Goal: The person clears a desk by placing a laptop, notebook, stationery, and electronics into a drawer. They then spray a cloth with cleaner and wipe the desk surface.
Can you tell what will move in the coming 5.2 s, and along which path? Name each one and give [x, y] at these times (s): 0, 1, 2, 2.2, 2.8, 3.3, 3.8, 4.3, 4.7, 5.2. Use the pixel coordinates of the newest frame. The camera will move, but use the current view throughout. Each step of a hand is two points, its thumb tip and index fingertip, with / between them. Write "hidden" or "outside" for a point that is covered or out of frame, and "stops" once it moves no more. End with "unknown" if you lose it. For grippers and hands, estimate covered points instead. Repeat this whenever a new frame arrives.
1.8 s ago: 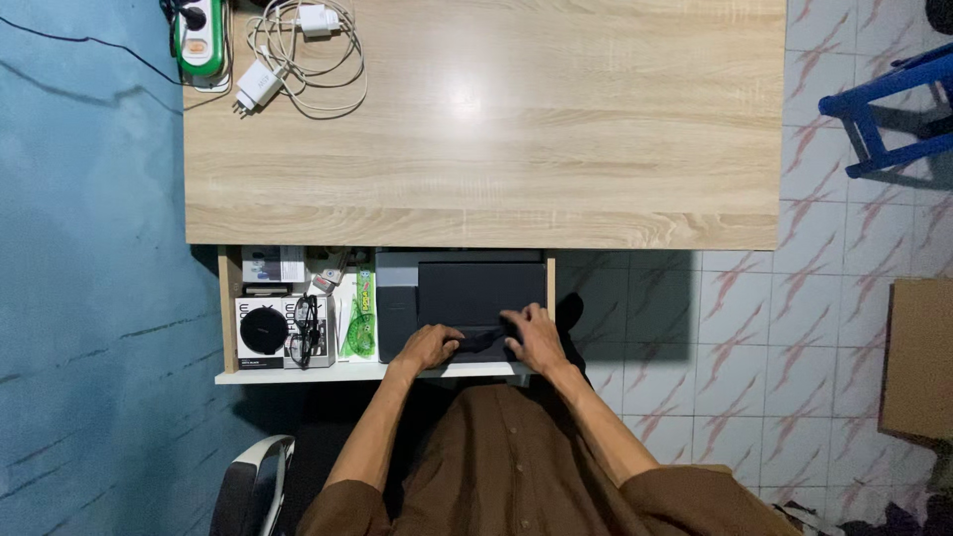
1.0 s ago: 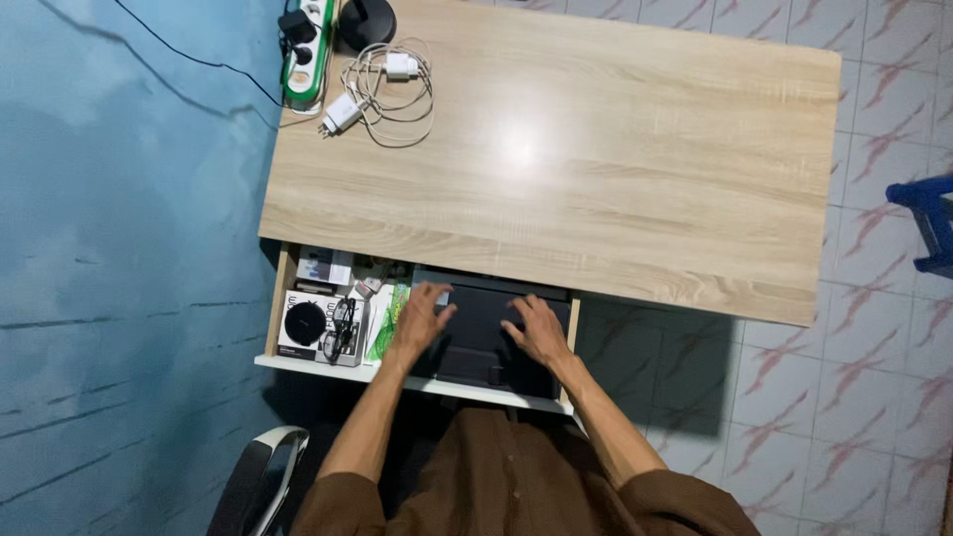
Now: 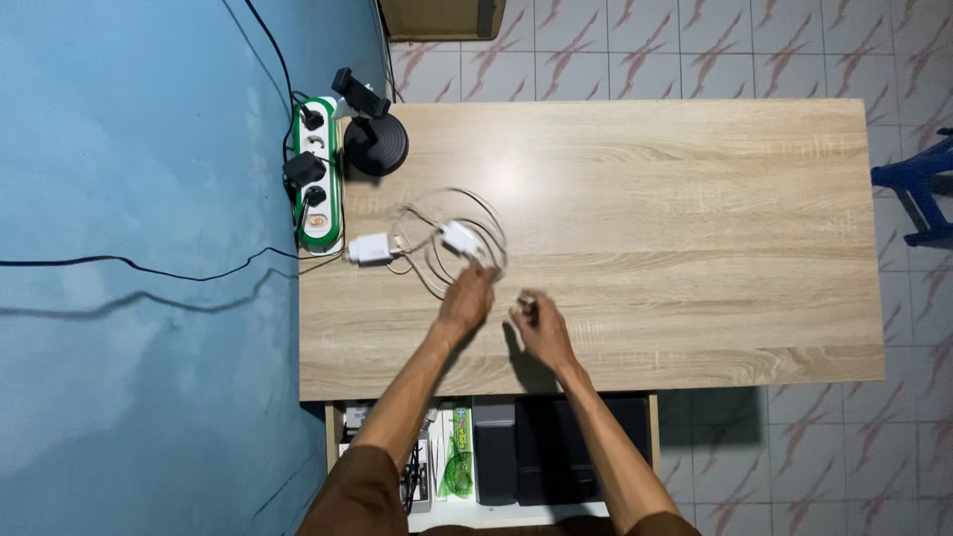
small white charger with cable: [460, 238] [468, 257] [552, 252] [555, 255] [596, 275] [546, 255] [570, 257] [609, 401] [599, 431] [608, 437]
larger white charger with cable: [371, 249] [360, 235] [361, 262] [366, 263] [392, 273] [358, 264] stops
left hand: [486, 290]/[495, 270] [399, 263]/[402, 252] [409, 256]/[397, 251] [467, 261]/[453, 237] [598, 283]/[605, 280] [427, 230]/[427, 222] [456, 309]/[484, 254] [552, 379]/[553, 353] [573, 427]/[568, 411] [548, 434]/[528, 420]
right hand: [512, 312]/[524, 293] [593, 231]/[591, 228] [765, 272]/[783, 253] [701, 289]/[714, 262] [731, 285]/[730, 268] [617, 267]/[619, 256] [541, 287]/[554, 250] [642, 433]/[620, 395] [603, 451]/[610, 415] [646, 421]/[660, 401]

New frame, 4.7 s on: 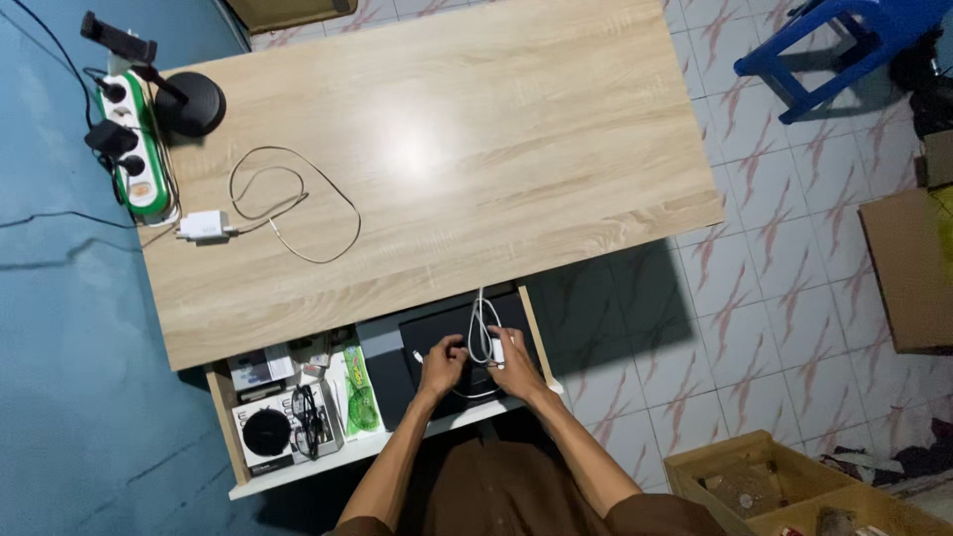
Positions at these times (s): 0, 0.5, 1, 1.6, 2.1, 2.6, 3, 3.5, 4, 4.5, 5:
larger white charger with cable: [203, 225] [203, 225] [203, 225] [203, 225] [188, 200] [270, 217] [339, 244] [398, 293] [449, 342] stops
left hand: [464, 348]/[461, 336] [438, 359]/[417, 350] [438, 336]/[434, 329] [377, 293]/[370, 292] [227, 233]/[221, 191] [287, 219]/[278, 202] [343, 253]/[328, 220] [338, 241]/[296, 211] [433, 370]/[435, 362] [411, 352]/[400, 352] [419, 394]/[415, 382]
right hand: [491, 363]/[492, 328] [529, 328]/[541, 308] [519, 320]/[517, 300] [455, 304]/[458, 298] [350, 225]/[369, 207] [347, 231]/[353, 229] [355, 238]/[365, 245] [405, 290]/[417, 284] [463, 333]/[469, 330] [458, 323]/[468, 304] [467, 342]/[462, 322]

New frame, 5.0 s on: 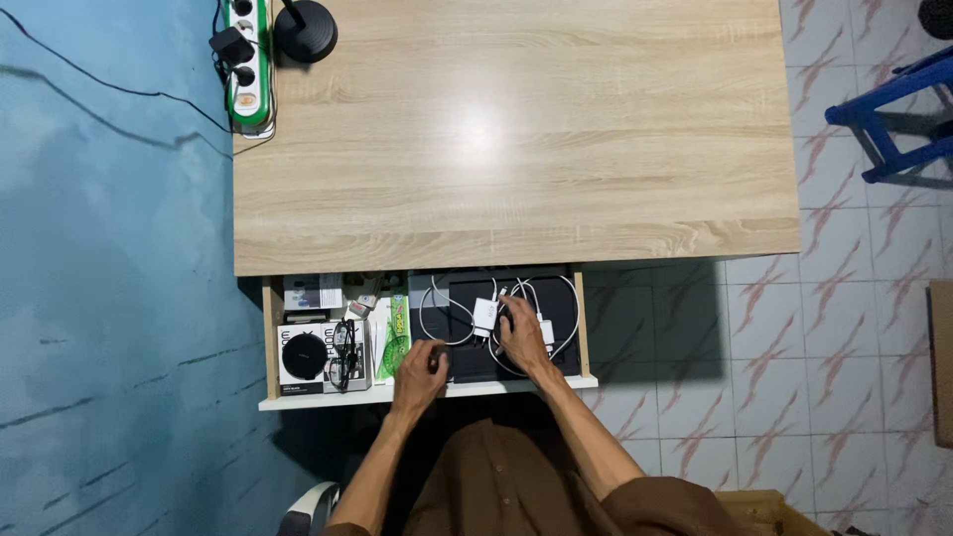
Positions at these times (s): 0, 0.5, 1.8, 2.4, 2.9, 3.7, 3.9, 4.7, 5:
desk drawer with white front: [426, 337] [424, 330] [417, 277] hidden hidden hidden hidden hidden hidden
black phone stand: [302, 30] [302, 30] [302, 30] [302, 30] [332, 24] [605, 179] [687, 177] outside outside
left hand: [444, 357]/[443, 344] [409, 388]/[413, 383] [397, 273]/[413, 247] [348, 95]/[317, 73] [325, 26]/[310, 21] [603, 159]/[601, 155] [679, 157]/[677, 149] outside/[846, 13] outside
right hand: [501, 317]/[500, 296] [499, 389]/[489, 369] [495, 280]/[482, 238] [420, 210]/[434, 174] [407, 182]/[421, 145] [654, 187]/[621, 193] [751, 193]/[712, 201] [912, 5]/[891, 30] outside

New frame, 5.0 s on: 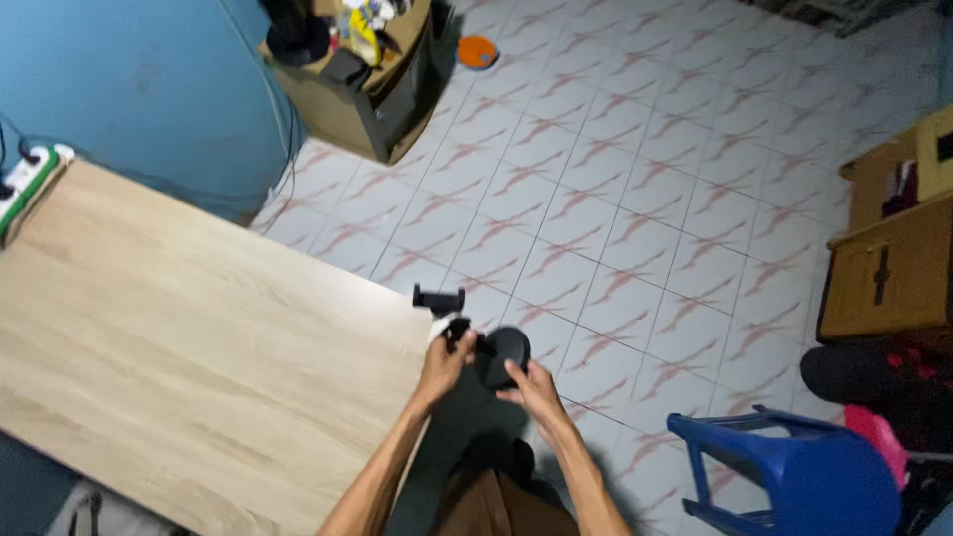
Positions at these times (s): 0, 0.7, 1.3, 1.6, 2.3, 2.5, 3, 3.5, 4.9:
black phone stand: [485, 345] [483, 115] [424, 5] [399, 4] outside outside outside outside hidden
dark gray cloth: [345, 69] [345, 69] [345, 69] [345, 69] [329, 78] [332, 83] [352, 61] [425, 64] [344, 499]
yellow spray bottle: [362, 33] [362, 33] [362, 33] [362, 33] [362, 33] [362, 33] [376, 22] [422, 16] [304, 417]
left hand: [473, 332]/[472, 344] [481, 112]/[473, 118] outside/[421, 9] [376, 29]/[363, 24] [327, 69]/[311, 85] [328, 72]/[325, 87] [343, 48]/[340, 60] [428, 46]/[417, 66] outside
right hand: [507, 368]/[501, 371] [497, 150]/[493, 123] [438, 46]/[437, 43] [400, 26]/[413, 26] [390, 16]/[390, 13] [376, 21]/[368, 3] [371, 4]/outside outside/[402, 3] [282, 458]/[243, 479]

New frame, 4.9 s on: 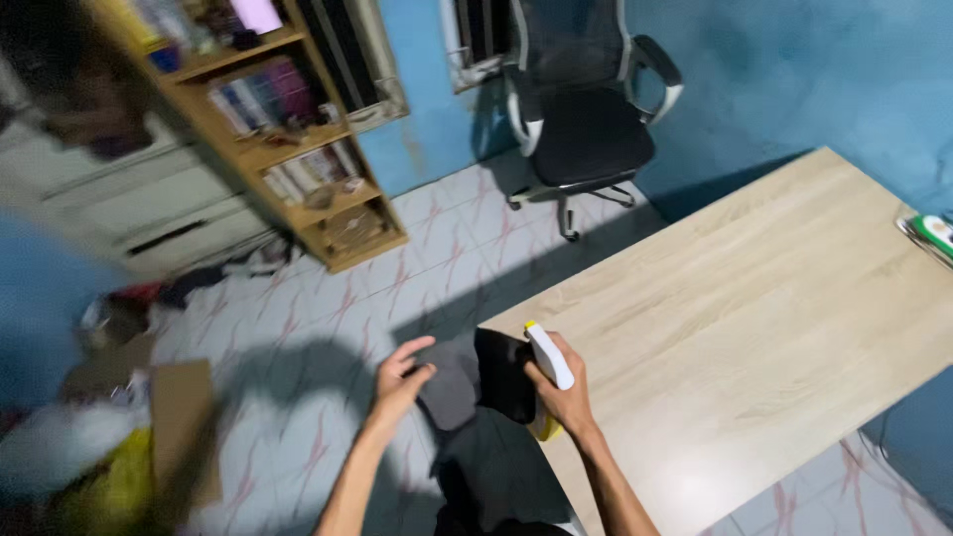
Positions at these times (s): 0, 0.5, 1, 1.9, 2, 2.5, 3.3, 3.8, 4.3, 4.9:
dark gray cloth: [474, 378] [496, 249] [540, 169] [672, 107] [675, 97] [786, 137] [790, 174] [763, 272] stops
yellow spray bottle: [546, 384] [574, 273] [565, 190] [683, 158] [702, 159] [722, 169] [742, 174] [713, 178] [731, 215] [707, 203]
left hand: [434, 370]/[433, 338] [440, 229]/[459, 221] [512, 182]/[523, 180] [641, 84]/[652, 98] [668, 84]/[678, 105] [791, 109]/[793, 140] [799, 177]/[801, 194] [768, 245]/[776, 257] [740, 237]/[745, 249] [751, 239]/[751, 251]
right hand: [528, 363]/[530, 336] [561, 235]/[575, 212] [561, 150]/[566, 145] [719, 117]/[726, 129] [738, 122]/[749, 133] [770, 145]/[772, 157] [787, 172]/[785, 191] [748, 187]/[740, 204] [783, 236]/[755, 237] [745, 222]/[723, 221]

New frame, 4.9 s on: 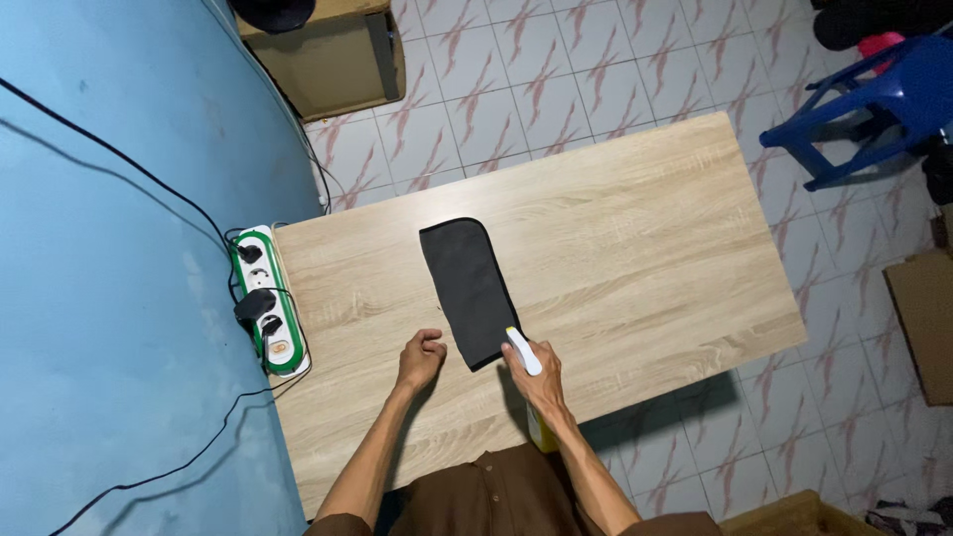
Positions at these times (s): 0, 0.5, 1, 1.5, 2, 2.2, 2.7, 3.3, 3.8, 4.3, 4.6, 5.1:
dark gray cloth: [469, 292] [469, 292] [469, 292] [468, 287] [476, 284] [476, 284] [472, 283] [472, 275] [459, 316] [438, 289] [440, 285] [420, 275]
yellow spray bottle: [533, 390] [538, 395] [524, 329] [539, 418] [529, 332] [531, 354] [560, 335] [560, 207] stops
left hand: [441, 346]/[437, 335] [441, 340]/[439, 326] [427, 291]/[424, 284] [436, 278]/[431, 265] [440, 328]/[448, 329] [443, 322]/[446, 324] [460, 326]/[449, 331] [447, 313]/[435, 307] [428, 319]/[438, 304] [311, 332]/[260, 319] [276, 318]/[206, 295] [295, 318]/[211, 304]
right hand: [505, 347]/[517, 361] [507, 351]/[522, 365] [494, 281]/[508, 297] [508, 371]/[522, 384] [504, 284]/[513, 301] [500, 309]/[509, 327] [535, 297]/[543, 289] [550, 224]/[591, 180] [486, 318]/[474, 301] [439, 287]/[439, 252] [422, 290]/[425, 253] [404, 280]/[409, 243]

